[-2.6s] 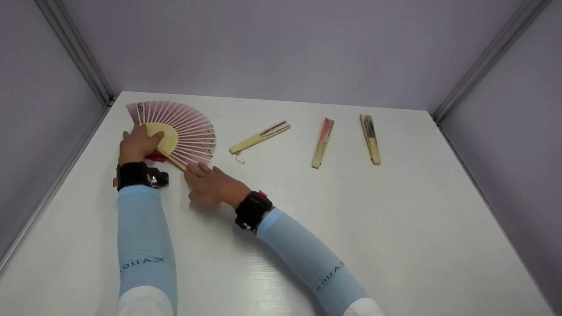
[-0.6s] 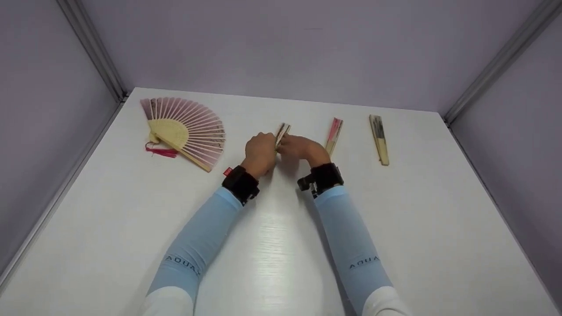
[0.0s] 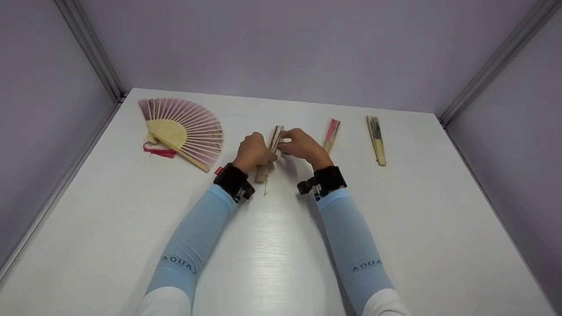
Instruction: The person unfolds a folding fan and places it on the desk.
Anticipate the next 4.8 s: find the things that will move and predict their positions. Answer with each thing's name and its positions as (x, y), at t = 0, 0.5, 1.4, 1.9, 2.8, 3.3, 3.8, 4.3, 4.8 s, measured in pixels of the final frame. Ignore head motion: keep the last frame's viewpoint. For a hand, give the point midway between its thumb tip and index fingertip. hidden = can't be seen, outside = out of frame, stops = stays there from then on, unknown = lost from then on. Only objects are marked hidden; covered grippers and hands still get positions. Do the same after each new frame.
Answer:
white folding fan with red blossoms: (271, 151) (281, 121) (292, 120) (292, 121) (293, 118) (293, 118) (292, 113) (291, 107) (290, 96)
left hand: (272, 154) (281, 129) (294, 128) (292, 129) (289, 126) (289, 127) (286, 124) (281, 118) (273, 110)
right hand: (278, 141) (279, 128) (291, 131) (292, 132) (294, 131) (294, 131) (297, 130) (299, 124) (307, 117)

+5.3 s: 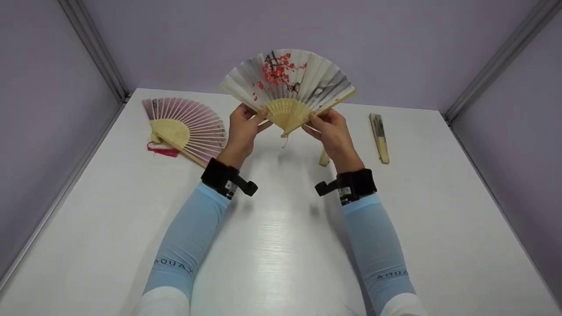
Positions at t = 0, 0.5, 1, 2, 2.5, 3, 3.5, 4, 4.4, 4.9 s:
white folding fan with red blossoms: (288, 89) (284, 81) (282, 79) (280, 80) (271, 87) (270, 101) (266, 114) (269, 122) (270, 126) (270, 129)
left hand: (266, 104) (257, 104) (260, 104) (266, 107) (260, 105) (255, 112) (251, 117) (250, 125) (255, 129) (255, 136)
right hand: (310, 112) (312, 110) (314, 108) (312, 108) (313, 126) (306, 150) (286, 164) (282, 176) stops

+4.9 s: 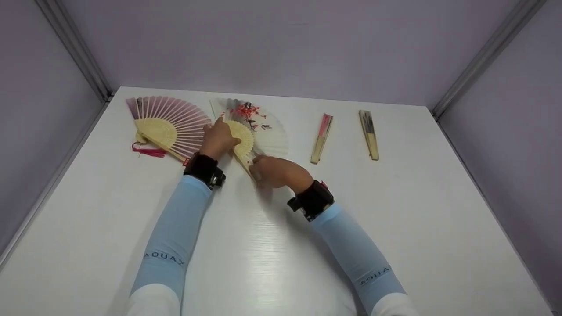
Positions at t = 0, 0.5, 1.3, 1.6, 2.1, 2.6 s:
right hand: (261, 181) (248, 179) (244, 183) (245, 183) stops

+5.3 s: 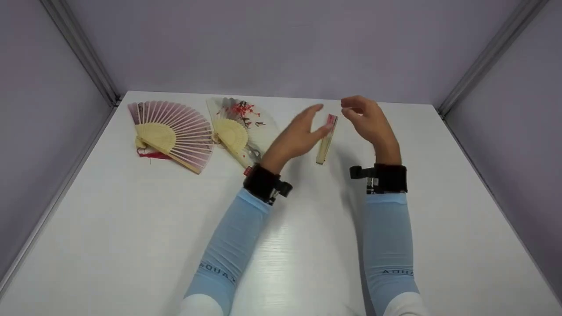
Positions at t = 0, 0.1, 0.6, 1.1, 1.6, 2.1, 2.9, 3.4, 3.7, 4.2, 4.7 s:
bamboo folding fan with bright pink edge: (327, 140) (327, 140) (327, 138) (326, 137) (320, 138) (316, 137) (301, 106) (282, 115) (272, 115) (281, 113) (284, 111)
left hand: (325, 114) (334, 124) (332, 146) (327, 146) (324, 147) (318, 146) (303, 117) (286, 128) (275, 127) (281, 123) (285, 122)
right hand: (341, 106) (347, 109) (342, 140) (334, 146) (329, 148) (324, 148) (306, 122) (284, 134) (275, 131) (284, 123) (284, 123)

